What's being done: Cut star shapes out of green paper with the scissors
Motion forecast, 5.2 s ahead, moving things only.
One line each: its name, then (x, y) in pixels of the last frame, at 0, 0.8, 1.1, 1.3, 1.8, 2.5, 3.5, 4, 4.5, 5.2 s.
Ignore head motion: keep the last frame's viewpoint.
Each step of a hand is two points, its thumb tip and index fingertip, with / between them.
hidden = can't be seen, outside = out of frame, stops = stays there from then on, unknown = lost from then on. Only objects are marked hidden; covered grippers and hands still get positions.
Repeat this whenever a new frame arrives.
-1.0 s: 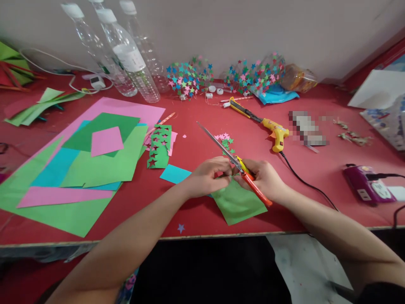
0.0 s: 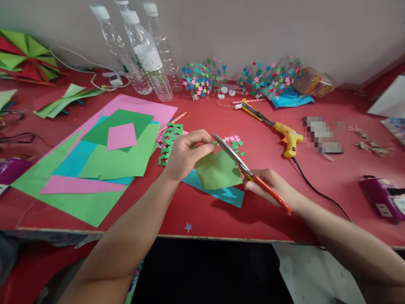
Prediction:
red and yellow handled scissors: (248, 173) (247, 175) (246, 175) (246, 176) (246, 176) (246, 177) (254, 157) (289, 132) (286, 132) (293, 134)
small light green paper sheet: (218, 170) (210, 176) (207, 178) (207, 179) (206, 180) (204, 182) (218, 175) (257, 132) (260, 131) (258, 137)
left hand: (213, 146)/(211, 154) (210, 149)/(206, 156) (209, 149)/(204, 156) (209, 148)/(204, 155) (208, 148)/(202, 155) (206, 150)/(200, 157) (217, 150)/(214, 157) (213, 137)/(214, 143) (236, 150)/(231, 152) (229, 138)/(233, 142)
right hand: (242, 188)/(256, 192) (241, 189)/(254, 195) (241, 191)/(255, 195) (241, 189)/(254, 195) (241, 189)/(254, 196) (245, 192)/(250, 200) (246, 173)/(257, 186) (268, 149)/(279, 157) (268, 144)/(278, 152) (273, 143)/(282, 151)

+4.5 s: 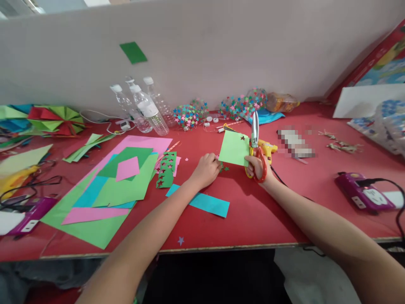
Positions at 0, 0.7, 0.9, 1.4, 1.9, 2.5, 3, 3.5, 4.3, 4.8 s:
red and yellow handled scissors: (255, 145) (259, 147) (259, 147) (254, 148) (246, 153) (238, 159) (241, 158) (242, 158) (243, 158) (243, 153)
small light green paper sheet: (235, 148) (233, 153) (234, 152) (230, 154) (217, 160) (216, 170) (218, 170) (214, 165) (217, 171) (217, 190)
left hand: (221, 166)/(218, 168) (211, 157)/(215, 160) (212, 157)/(216, 161) (215, 159)/(217, 161) (214, 159)/(216, 156) (217, 170)/(220, 166) (212, 164)/(216, 161) (212, 167)/(217, 164) (212, 173)/(216, 171) (212, 186)/(221, 179)

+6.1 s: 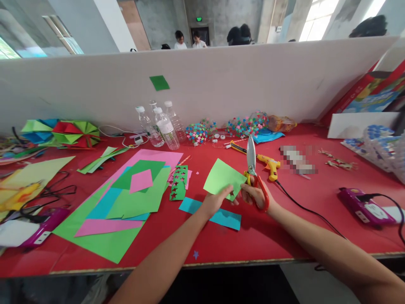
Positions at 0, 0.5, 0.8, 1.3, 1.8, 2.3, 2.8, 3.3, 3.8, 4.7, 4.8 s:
red and yellow handled scissors: (252, 172) (244, 177) (239, 189) (239, 192) (238, 194) (238, 193) (238, 193) (238, 193) (236, 191) stops
small light green paper sheet: (224, 179) (201, 170) (194, 170) (197, 172) (196, 173) (196, 173) (196, 171) (196, 172) (195, 172) (199, 175) (199, 176)
left hand: (235, 187)/(238, 194) (216, 173)/(221, 182) (208, 169)/(214, 178) (212, 173)/(219, 183) (212, 172)/(218, 181) (211, 173)/(218, 184) (210, 173)/(217, 185) (211, 173)/(217, 184) (211, 173)/(217, 183) (212, 173)/(220, 189) (213, 174)/(222, 191)
right hand: (240, 185)/(245, 196) (237, 187)/(245, 195) (231, 199)/(241, 201) (231, 200)/(246, 207) (231, 201)/(242, 209) (230, 200)/(241, 210) (231, 201)/(242, 208) (231, 200)/(242, 208) (234, 197)/(241, 210) (235, 194)/(240, 210) (234, 194)/(238, 211)

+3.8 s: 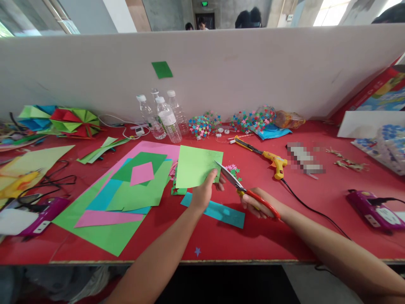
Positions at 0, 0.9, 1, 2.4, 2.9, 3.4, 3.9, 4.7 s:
small light green paper sheet: (199, 167) (204, 170) (203, 171) (201, 164) (201, 150) (200, 151) (199, 150) (205, 151)
left hand: (216, 168)/(222, 179) (218, 169)/(225, 186) (219, 170)/(226, 188) (212, 167)/(215, 170) (212, 164)/(208, 164) (212, 164)/(211, 171) (211, 165)/(209, 174) (211, 167)/(207, 175)

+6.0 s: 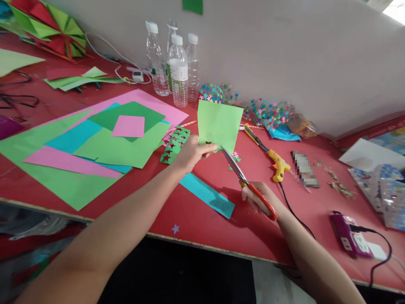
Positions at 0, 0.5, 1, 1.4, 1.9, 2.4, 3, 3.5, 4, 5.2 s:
small light green paper sheet: (219, 127) (213, 128) (211, 129) (211, 130) (210, 131) (212, 127) (219, 122) (227, 121) (229, 124) (232, 120)
left hand: (218, 146)/(210, 152) (224, 148)/(220, 160) (223, 149)/(220, 158) (225, 149)/(220, 161) (226, 149)/(222, 158) (224, 148)/(218, 160) (225, 148)/(220, 151) (218, 142)/(214, 142) (218, 141)/(213, 143) (222, 142)/(222, 148)
right hand: (238, 190)/(246, 200) (241, 187)/(239, 202) (238, 188)/(237, 202) (237, 186)/(235, 202) (236, 187)/(239, 202) stops

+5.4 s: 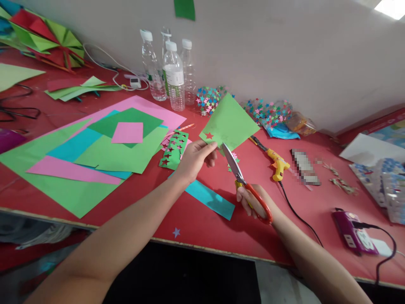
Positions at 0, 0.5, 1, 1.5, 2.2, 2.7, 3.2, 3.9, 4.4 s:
red and yellow handled scissors: (240, 179) (241, 180) (231, 158) (229, 168) (236, 169) (240, 174) stops
small light green paper sheet: (228, 124) (231, 131) (219, 105) (221, 116) (227, 130) (231, 141) stops
left hand: (218, 143)/(217, 153) (216, 142)/(210, 151) (209, 126)/(204, 133) (205, 131)/(197, 142) (211, 139)/(208, 145) (214, 145)/(210, 150) (214, 145)/(210, 149) (213, 145)/(205, 151) (213, 144)/(206, 151)
right hand: (235, 187)/(240, 201) (235, 188)/(241, 199) (228, 165)/(231, 179) (226, 174)/(227, 188) (233, 178)/(237, 191) (238, 182)/(242, 197) (237, 181)/(244, 196) (237, 182)/(241, 196) (234, 184)/(242, 195)

